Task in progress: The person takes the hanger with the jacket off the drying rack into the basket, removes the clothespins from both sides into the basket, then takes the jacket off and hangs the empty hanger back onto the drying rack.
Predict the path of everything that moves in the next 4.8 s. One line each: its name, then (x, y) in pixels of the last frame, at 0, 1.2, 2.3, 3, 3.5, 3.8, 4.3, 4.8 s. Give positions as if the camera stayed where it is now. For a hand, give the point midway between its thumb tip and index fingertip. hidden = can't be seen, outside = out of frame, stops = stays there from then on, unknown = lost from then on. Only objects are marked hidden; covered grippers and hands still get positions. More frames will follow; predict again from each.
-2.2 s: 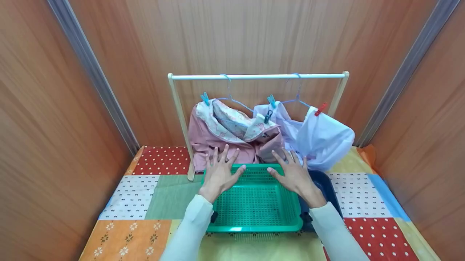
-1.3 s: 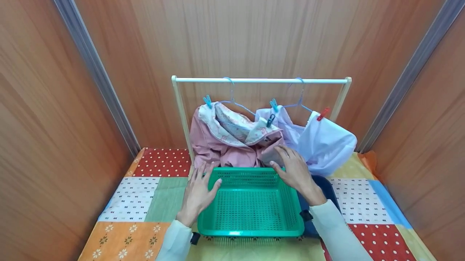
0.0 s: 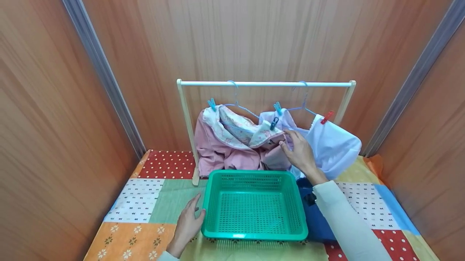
blue wire hanger: (238, 107) (237, 106) (236, 106) (239, 101) (243, 96) (244, 98) (250, 107) (253, 119)
dark teal clothespin: (274, 124) (274, 124) (274, 123) (278, 117) (284, 114) (286, 118) (292, 127) (298, 136)
light blue clothespin: (212, 104) (212, 104) (211, 104) (211, 100) (213, 94) (212, 96) (215, 103) (217, 115)
right hand: (278, 137) (275, 132) (269, 132) (272, 127) (278, 125) (281, 129) (287, 137) (291, 144)

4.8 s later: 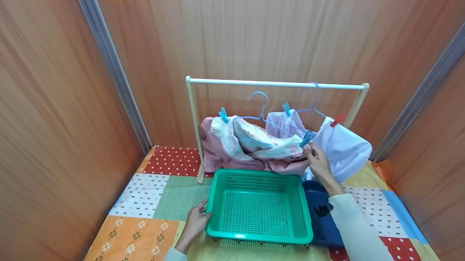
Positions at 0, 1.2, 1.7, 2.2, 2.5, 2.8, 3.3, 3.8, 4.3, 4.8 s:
pink jacket with floral lining: (251, 148) (253, 160) (252, 167) stops
blue wire hanger: (261, 120) (263, 151) (260, 168) (262, 175) stops
dark teal clothespin: (307, 138) (308, 165) (305, 176) (305, 180) stops
light blue clothespin: (224, 115) (222, 147) (219, 171) (221, 179) stops
left hand: (205, 207) (205, 207) (205, 207) (205, 206) (205, 206) (203, 203) (205, 185) (215, 182) stops
right hand: (299, 146) (302, 176) (304, 188) (304, 192) (304, 191) (304, 194) (302, 193) (303, 194) (302, 193) (304, 184)

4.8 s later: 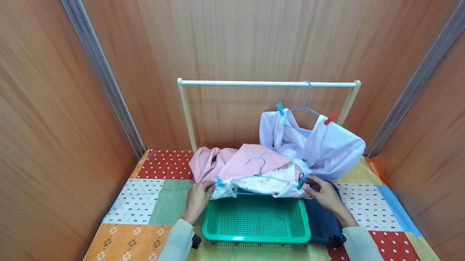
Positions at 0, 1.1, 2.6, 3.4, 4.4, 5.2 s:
dark teal clothespin: (301, 181) (301, 183) (316, 181) (328, 193) (312, 211) (312, 211)
right hand: (300, 183) (300, 179) (314, 176) (322, 188) (320, 193) (306, 185)

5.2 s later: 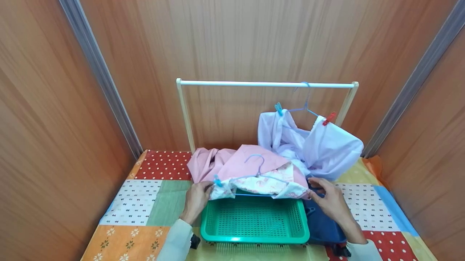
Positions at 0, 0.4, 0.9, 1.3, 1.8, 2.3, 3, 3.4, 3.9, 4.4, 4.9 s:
right hand: (305, 185) (290, 186) (266, 189) (248, 189) (234, 184) (226, 180) (213, 175) (211, 174) (210, 179) (211, 178) (208, 176)

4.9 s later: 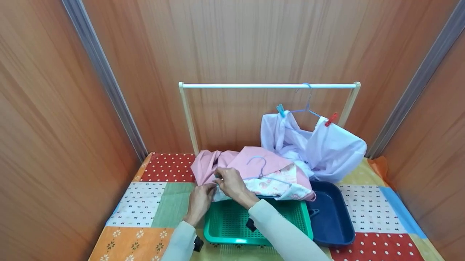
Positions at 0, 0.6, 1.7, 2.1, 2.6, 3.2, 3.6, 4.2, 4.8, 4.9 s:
light blue clothespin: (219, 175) (222, 176) (250, 176) (272, 177) (301, 182) (320, 194) (325, 201) (329, 206) (321, 219) (321, 219)
right hand: (211, 178) (213, 176) (242, 178) (265, 178) (294, 181) (314, 194) (320, 200) (324, 204) (320, 194) (318, 193)

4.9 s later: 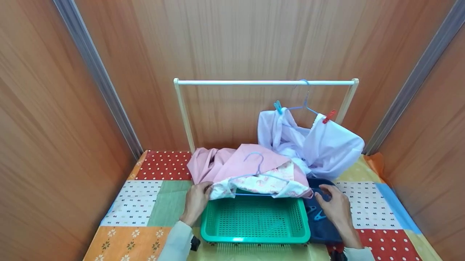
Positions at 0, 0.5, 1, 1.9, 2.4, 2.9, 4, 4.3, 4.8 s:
right hand: (315, 190) (303, 184) (288, 181) (279, 181) (282, 182) (290, 185) (294, 185) (297, 185) (298, 184)

